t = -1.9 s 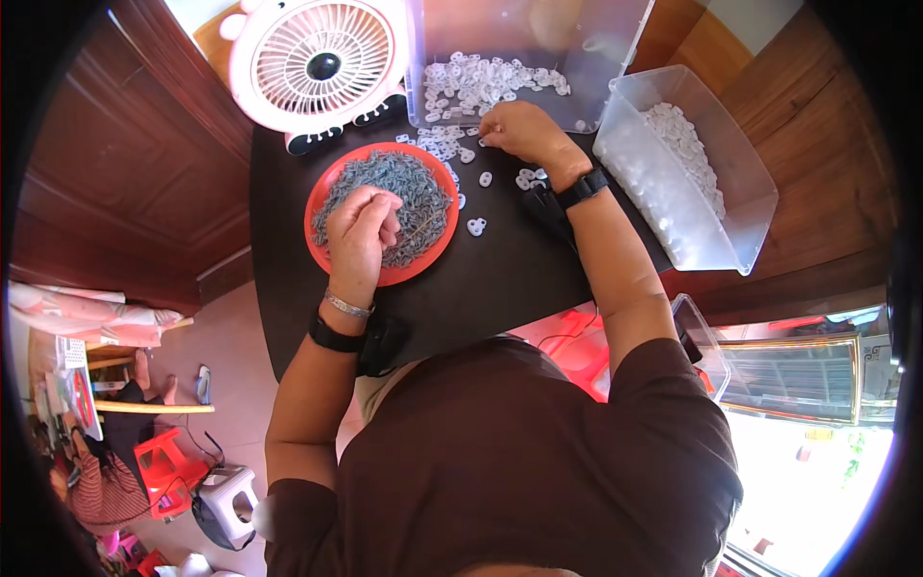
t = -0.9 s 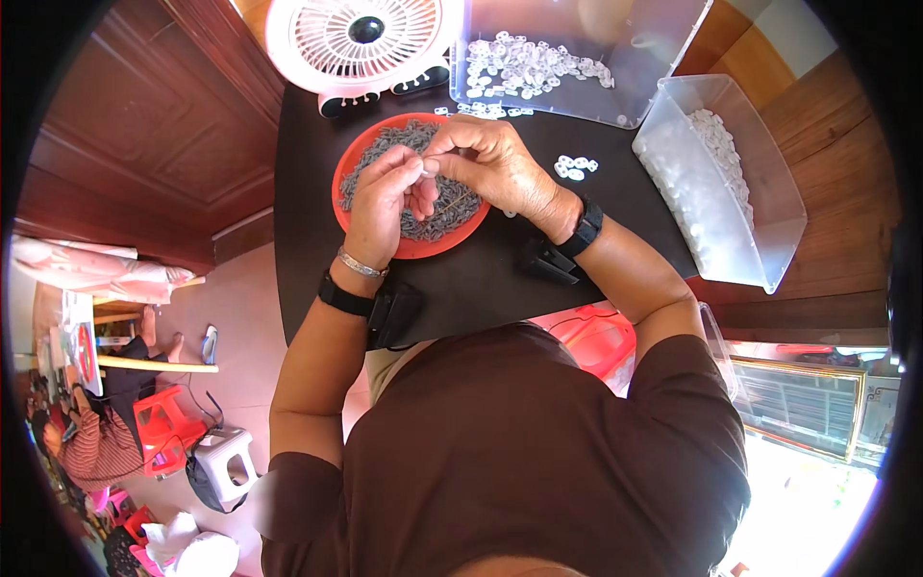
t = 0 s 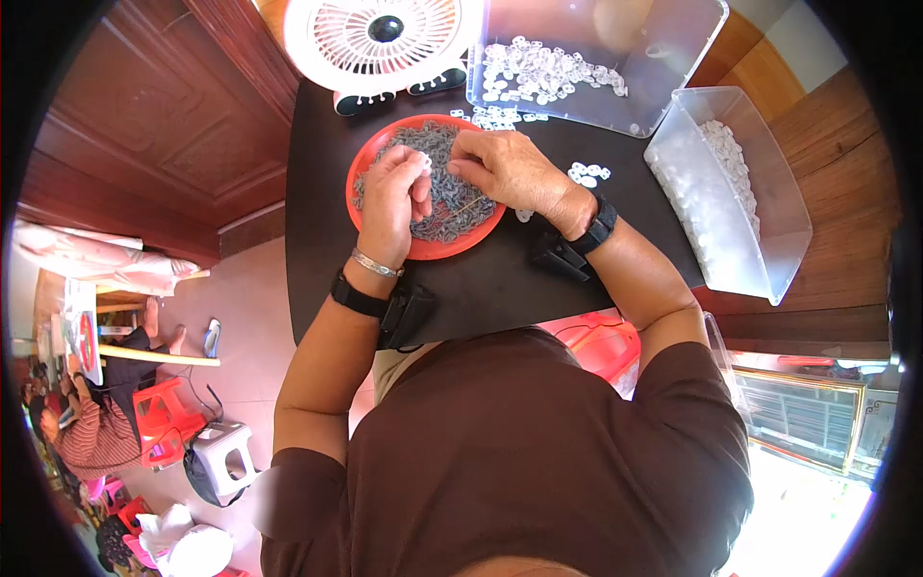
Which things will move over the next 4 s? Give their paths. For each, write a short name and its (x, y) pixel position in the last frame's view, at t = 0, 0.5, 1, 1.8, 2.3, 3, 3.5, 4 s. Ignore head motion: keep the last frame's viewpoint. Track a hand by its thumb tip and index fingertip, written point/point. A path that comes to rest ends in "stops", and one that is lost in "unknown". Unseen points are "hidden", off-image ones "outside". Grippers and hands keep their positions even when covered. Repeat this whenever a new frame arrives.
small white plastic cord-lock insert: (425, 160) (438, 161) (444, 167) (453, 175) (438, 164) stops
white oval plastic cord-lock shell: hidden hidden hidden hidden (522, 139) (522, 139) (491, 153) (451, 173)
left hand: (418, 156)/(425, 172) (433, 162)/(440, 178) (444, 170)/(446, 183) (451, 179)/(450, 194) (436, 169)/(437, 185) (439, 170)/(436, 188) (440, 171)/(437, 190) (436, 167)/(444, 183)
right hand: (455, 168)/(463, 161) (454, 174)/(459, 168) (453, 156)/(447, 162) (457, 165)/(466, 167) (505, 121)/(516, 125) (542, 172)/(539, 158) (521, 156)/(519, 145) (463, 182)/(450, 174)

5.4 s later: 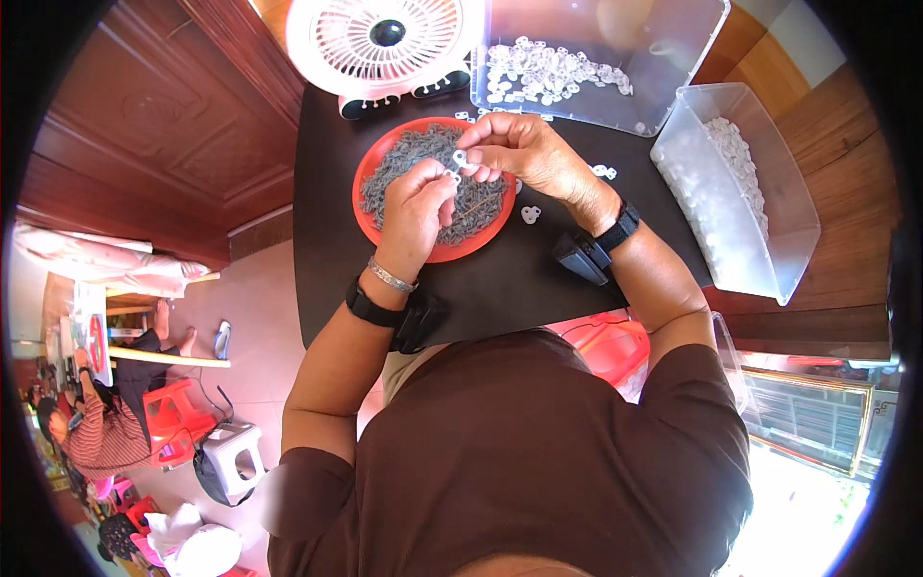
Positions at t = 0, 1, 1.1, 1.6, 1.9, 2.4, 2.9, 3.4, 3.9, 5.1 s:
white oval plastic cord-lock shell: (460, 157) (461, 161) (461, 161) (455, 168) (452, 165) (453, 172) (456, 176) (456, 170) hidden hidden
right hand: (473, 157)/(461, 150) (473, 160)/(462, 152) (473, 161)/(462, 154) (467, 169)/(460, 163) (460, 182)/(449, 162) (459, 197)/(450, 166) (454, 192)/(449, 168) (449, 192)/(443, 164) (611, 59)/(626, 41) (525, 141)/(526, 136)

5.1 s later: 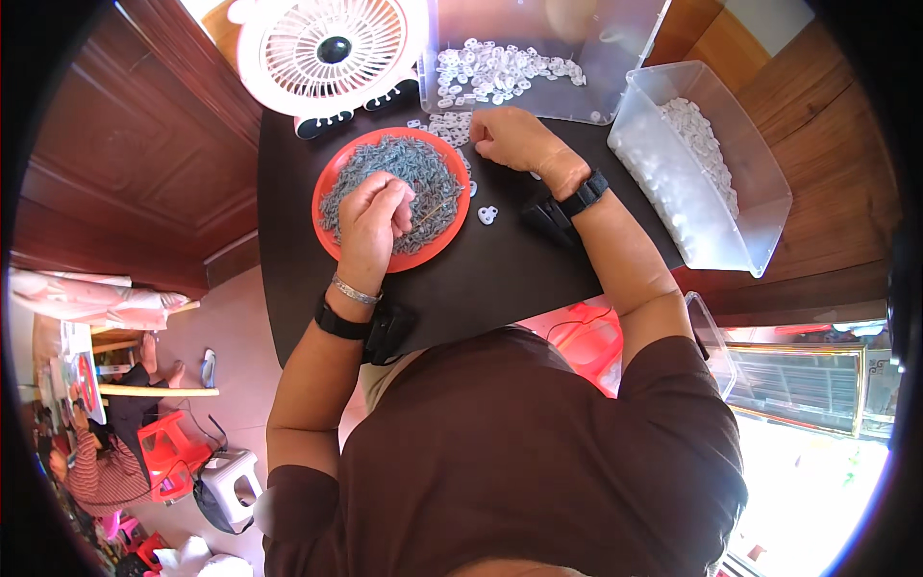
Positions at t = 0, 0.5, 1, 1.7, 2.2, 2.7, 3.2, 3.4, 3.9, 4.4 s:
small white plastic cord-lock insert: hidden (441, 154) (412, 183) (369, 169) (384, 176) (392, 176) (414, 187) (404, 182) (396, 180) (394, 182)
left hand: (398, 181)/(409, 198) (410, 186)/(418, 199) (410, 187)/(415, 201) (368, 171)/(380, 182) (380, 176)/(387, 190) (390, 177)/(397, 187) (409, 188)/(416, 195) (397, 184)/(409, 192) (390, 181)/(400, 189) (388, 182)/(398, 192)
right hand: (479, 143)/(481, 137) (443, 139)/(439, 133) (421, 182)/(413, 175) (437, 180)/(428, 168) (423, 182)/(422, 176) (414, 171)/(425, 177) (413, 171)/(426, 178) (411, 177)/(423, 184) (411, 174)/(416, 182) (415, 183)/(422, 188)

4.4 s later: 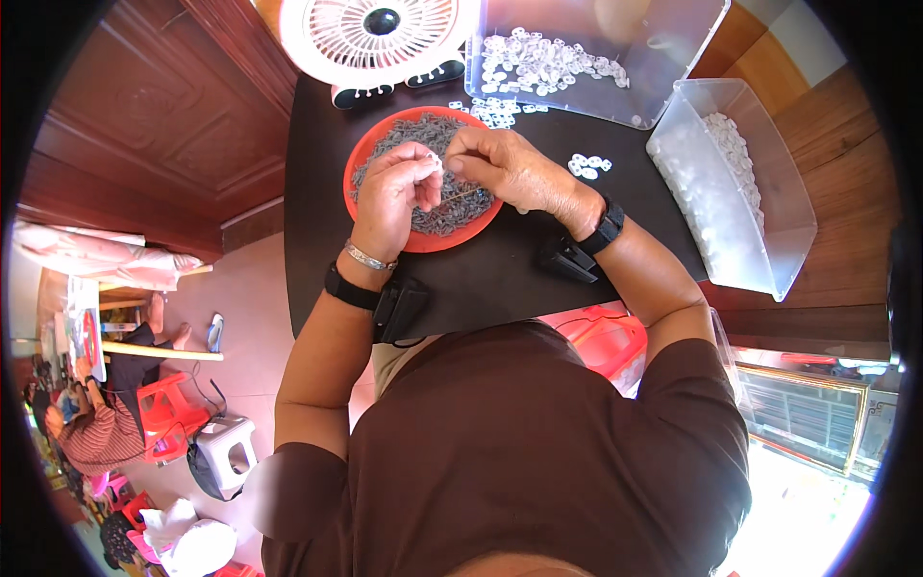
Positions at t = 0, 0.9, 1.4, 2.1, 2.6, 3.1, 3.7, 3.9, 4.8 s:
small white plastic cord-lock insert: (434, 160) (443, 166) (437, 164) (451, 170) (457, 175) (448, 173) (401, 145) (408, 146) (423, 149)
left hand: (429, 160)/(437, 171) (434, 162)/(442, 174) (425, 160)/(433, 169) (447, 173)/(449, 178) (449, 174)/(455, 185) (440, 167)/(445, 180) (393, 145)/(403, 149) (399, 146)/(410, 153) (413, 150)/(428, 155)
right hand: (454, 164)/(460, 170) (452, 167)/(461, 174) (455, 173)/(458, 169) (464, 168)/(469, 172) (464, 162)/(470, 168) (462, 179)/(461, 175) (469, 176)/(471, 166) (479, 212)/(476, 201) (460, 180)/(456, 173)

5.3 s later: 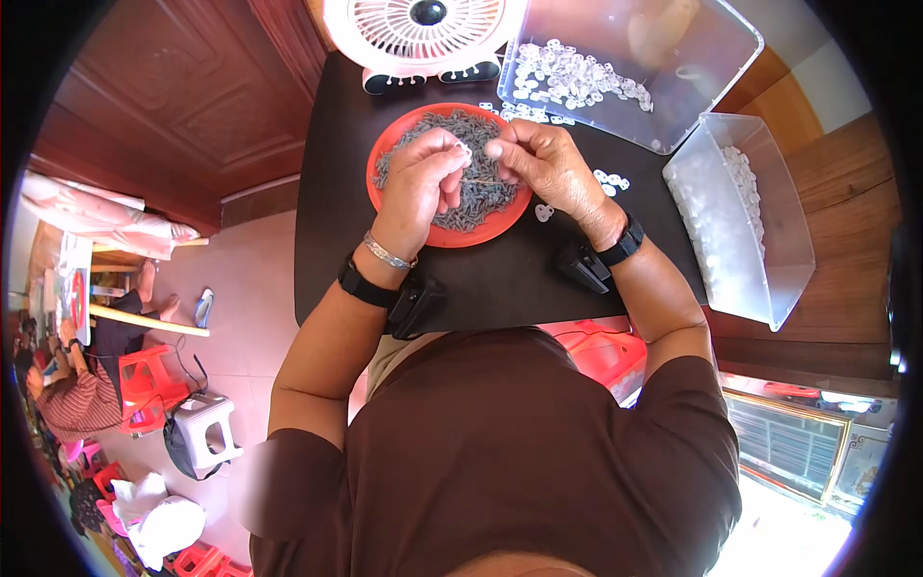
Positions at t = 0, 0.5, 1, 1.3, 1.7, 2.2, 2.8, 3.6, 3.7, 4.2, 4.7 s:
small white plastic cord-lock insert: (466, 151) (475, 159) (487, 171) (471, 159) (460, 152) (479, 166) (455, 151) (478, 169) stops
left hand: (458, 148)/(465, 162) (468, 157)/(473, 172) (479, 170)/(483, 182) (464, 154)/(471, 170) (454, 150)/(459, 164) (472, 165)/(476, 178) (451, 152)/(451, 159) (476, 171)/(473, 182) stops
right hand: (488, 155)/(497, 166) (497, 135)/(500, 158) (485, 158)/(493, 177) (482, 164)/(485, 175) (488, 164)/(491, 167) (486, 169)/(487, 175) (497, 152)/(505, 164) (495, 157)/(493, 158) (494, 154)/(491, 157) (488, 161)/(485, 163) (487, 157)/(488, 163)

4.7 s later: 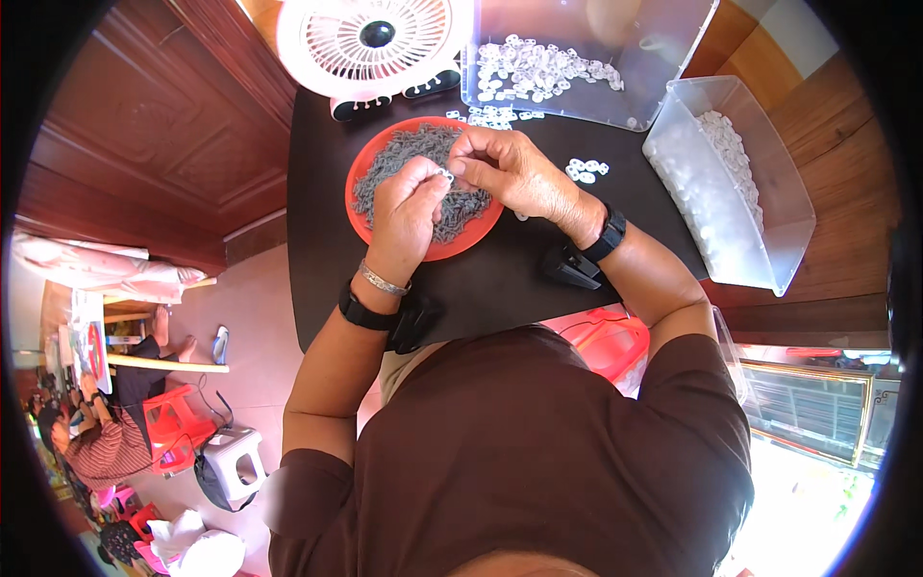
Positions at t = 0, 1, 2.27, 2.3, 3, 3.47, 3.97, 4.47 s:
white oval plastic cord-lock shell: hidden (524, 116) (457, 172) (455, 172) (449, 170) (451, 164) stops
right hand: (455, 167)/(457, 173) (534, 115)/(536, 111) (463, 157)/(450, 154) (458, 166)/(445, 162) (456, 177)/(447, 164) (464, 166)/(448, 157) stops

